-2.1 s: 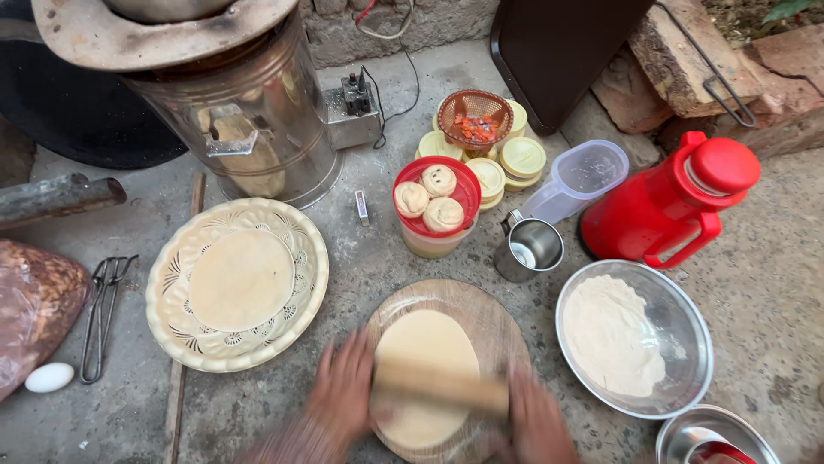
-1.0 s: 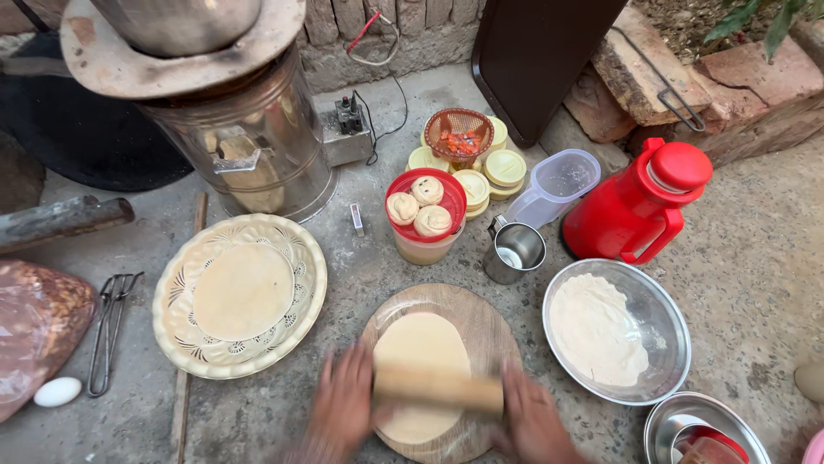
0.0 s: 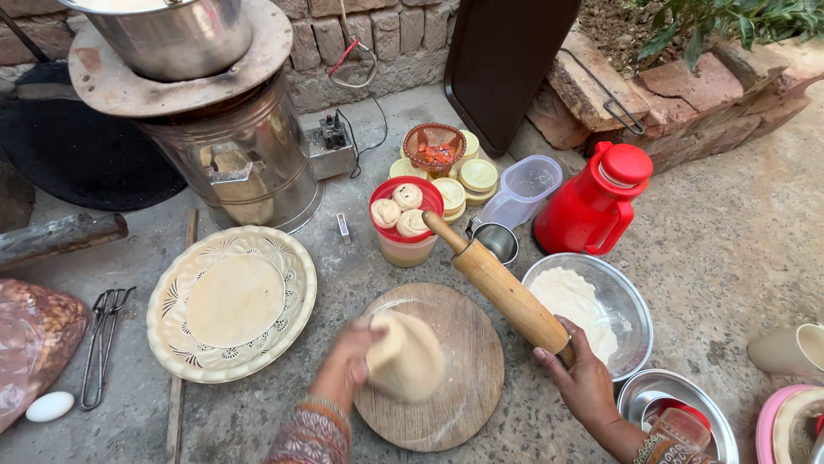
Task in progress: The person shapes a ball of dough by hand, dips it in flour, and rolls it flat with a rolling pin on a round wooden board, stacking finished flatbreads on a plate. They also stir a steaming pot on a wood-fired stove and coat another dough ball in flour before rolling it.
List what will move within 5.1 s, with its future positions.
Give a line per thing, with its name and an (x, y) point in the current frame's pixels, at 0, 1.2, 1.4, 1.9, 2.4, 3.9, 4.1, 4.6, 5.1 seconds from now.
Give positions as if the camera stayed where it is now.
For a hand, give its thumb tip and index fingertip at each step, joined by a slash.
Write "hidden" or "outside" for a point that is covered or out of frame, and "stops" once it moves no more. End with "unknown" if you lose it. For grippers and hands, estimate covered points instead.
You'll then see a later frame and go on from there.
wooden rolling pin: (510, 296) (422, 355) (413, 388) (414, 375) (423, 363) (494, 314) (494, 318) (486, 307) (411, 399)
flat round of dough: (406, 356) (423, 365) (423, 365) (423, 365) (423, 365) (427, 361) (429, 360) (373, 297) (403, 370)
left hand: (393, 322)/(400, 312) (381, 385)/(357, 326) (383, 404)/(347, 346) (378, 405)/(345, 352) (389, 394)/(354, 344) (399, 350)/(386, 334) (398, 332)/(387, 321) (397, 319)/(397, 303) (371, 424)/(343, 369)
right hand: (540, 352)/(562, 319) (462, 396)/(486, 334) (456, 418)/(476, 351) (458, 401)/(478, 338) (466, 389)/(482, 323) (520, 369)/(544, 333) (523, 372)/(546, 338) (515, 362)/(537, 325) (461, 419)/(466, 367)

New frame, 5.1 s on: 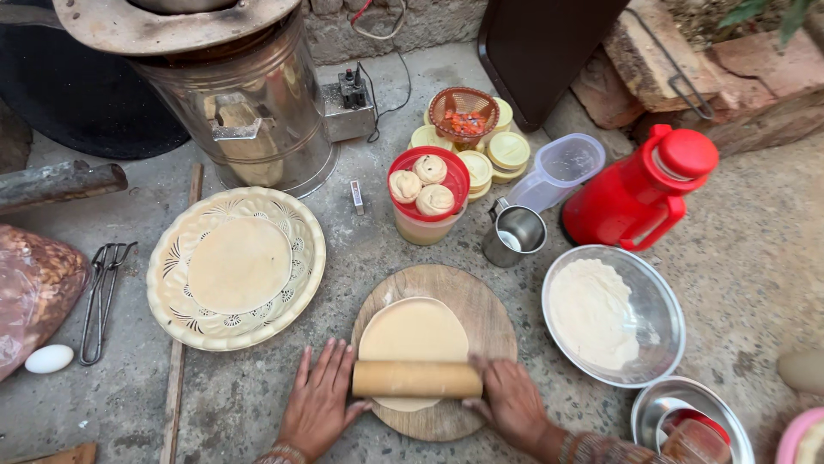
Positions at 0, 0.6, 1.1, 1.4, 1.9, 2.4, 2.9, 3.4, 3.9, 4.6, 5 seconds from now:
wooden rolling pin: (417, 379) (415, 329) (419, 322) (424, 395) (426, 393) (422, 378) (429, 344) (431, 303) (467, 326) (502, 297) (507, 280)
flat round of dough: (413, 351) (413, 351) (413, 351) (413, 351) (413, 351) (413, 351) (413, 351) (413, 351) (416, 356) (417, 352) (386, 272)
left hand: (375, 401)/(349, 343) (385, 364)/(346, 315) (384, 351)/(349, 302) (394, 422)/(352, 353) (389, 412)/(355, 353) (381, 401)/(353, 344) (397, 371)/(363, 306) (398, 325)/(366, 273) (387, 343)/(363, 311) (396, 327)/(400, 320) (405, 297)/(405, 303)
right hand: (467, 402)/(476, 351) (464, 364)/(475, 301) (463, 359)/(479, 296) (467, 417)/(488, 358) (473, 408)/(494, 355) (474, 404)/(485, 350) (470, 391)/(494, 323) (473, 341)/(495, 280) (504, 374)/(525, 330) (525, 351)/(553, 321) (528, 337)/(555, 307)

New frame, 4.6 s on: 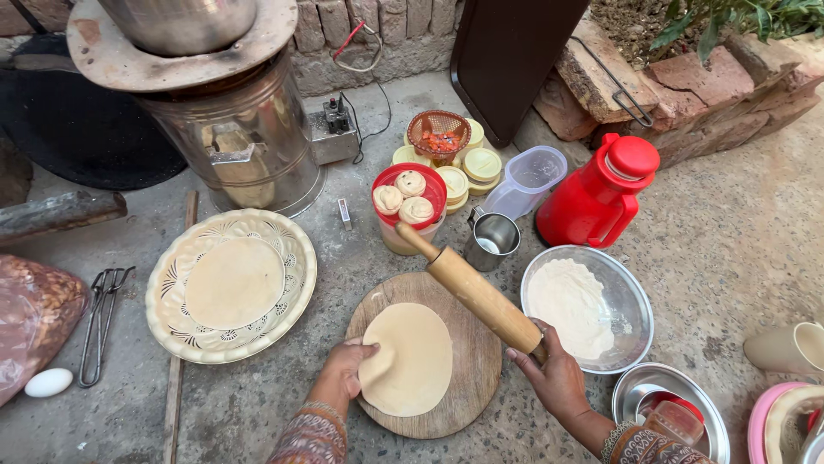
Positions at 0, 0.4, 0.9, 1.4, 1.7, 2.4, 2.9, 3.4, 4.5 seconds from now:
wooden rolling pin: (484, 300) (487, 284) (411, 388) (417, 391) (409, 323) (584, 307) (583, 307) (583, 280) (583, 280)
flat round of dough: (407, 358) (373, 282) (410, 355) (410, 355) (410, 355) (414, 355) (417, 351) (429, 213) (367, 206)
left hand: (386, 337)/(390, 331) (393, 307)/(393, 313) (376, 413)/(347, 356) (385, 432)/(348, 373) (379, 364)/(344, 321) (377, 347)/(365, 327) (386, 326)/(381, 319) (447, 220)/(448, 217) (363, 322)/(372, 297)
right hand: (510, 352)/(534, 322) (511, 338)/(535, 309) (461, 406)/(466, 356) (461, 423)/(478, 352) (454, 349)/(468, 290) (587, 363)/(623, 344) (578, 349)/(632, 313) (496, 221)/(470, 228) (393, 174)/(388, 163)

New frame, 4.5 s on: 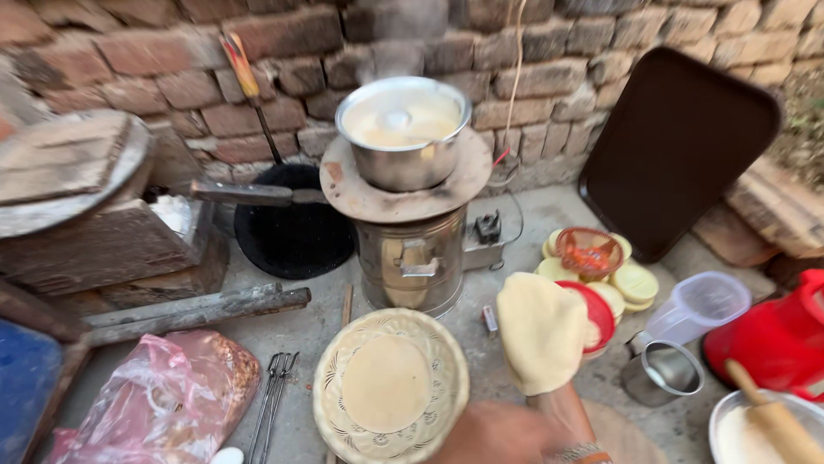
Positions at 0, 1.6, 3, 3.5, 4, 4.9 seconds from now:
flat round of dough: (541, 331) (376, 371) stops
metal ladle: (409, 130) (409, 130) (446, 58) (437, 19) (441, 124) outside
left hand: (538, 459)/(547, 431) (432, 351)/(420, 309) (415, 307)/(382, 253) (415, 303)/(385, 254) (414, 310)/(384, 261) (422, 312)/(394, 263)
right hand: (546, 292)/(534, 278) (519, 225)/(529, 218) (554, 18)/(534, 46) outside/(501, 27) (493, 89)/(489, 109) outside/(508, 8)

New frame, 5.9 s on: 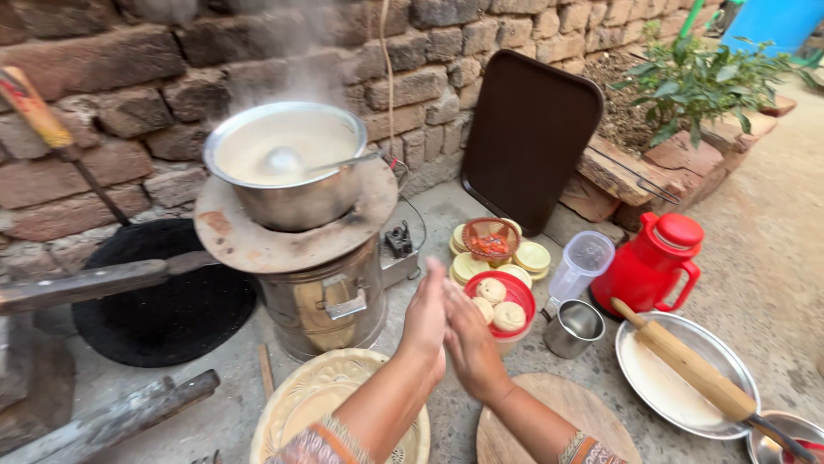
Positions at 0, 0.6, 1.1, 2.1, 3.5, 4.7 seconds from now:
wooden rolling pin: (693, 370) (693, 370) (693, 370) (693, 370) (693, 370) (656, 366)
coiled dough ball: (482, 309) (475, 314) (478, 314) (466, 257) (575, 281) (633, 388)
left hand: (430, 270)/(448, 275) (511, 335)/(455, 290) (510, 342)/(455, 294) (422, 232)/(482, 228) (583, 259)/(571, 254) (586, 351)/(564, 340)
right hand: (442, 328)/(441, 289) (479, 328)/(462, 303) (481, 329)/(474, 302) (458, 288)/(467, 237) (619, 274)/(581, 272) (677, 405)/(688, 380)

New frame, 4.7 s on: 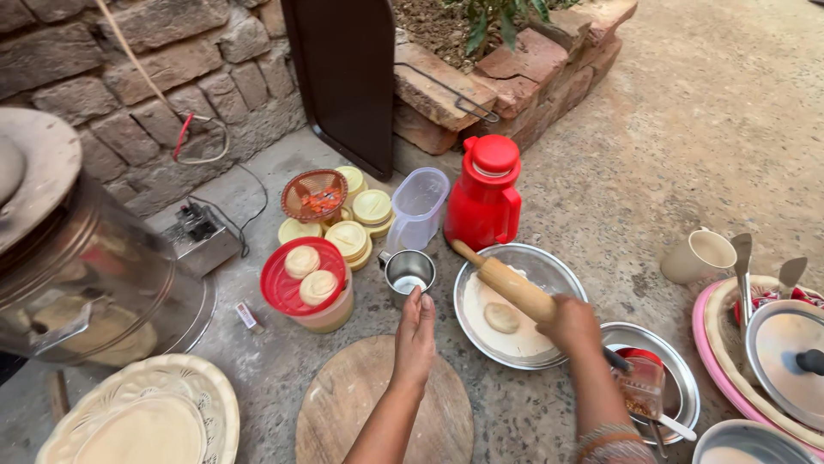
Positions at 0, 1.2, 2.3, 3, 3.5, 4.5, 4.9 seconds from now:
wooden rolling pin: (519, 291) (425, 178) (428, 185) stops
coiled dough ball: (501, 317) hidden (506, 314) (516, 308) (495, 310) (500, 318) (508, 320)
left hand: (425, 299)/(419, 287) (393, 288)/(393, 279) (487, 336)/(482, 321) (463, 339)/(459, 325) (464, 329)/(460, 315) (468, 330)/(456, 309) (465, 329)/(452, 308)
right hand: (538, 326)/(551, 299) (419, 209)/(456, 168) (473, 325)/(494, 301) (508, 306)/(529, 286) (480, 304)/(493, 296) (465, 348)/(483, 310) (472, 335)/(492, 311)

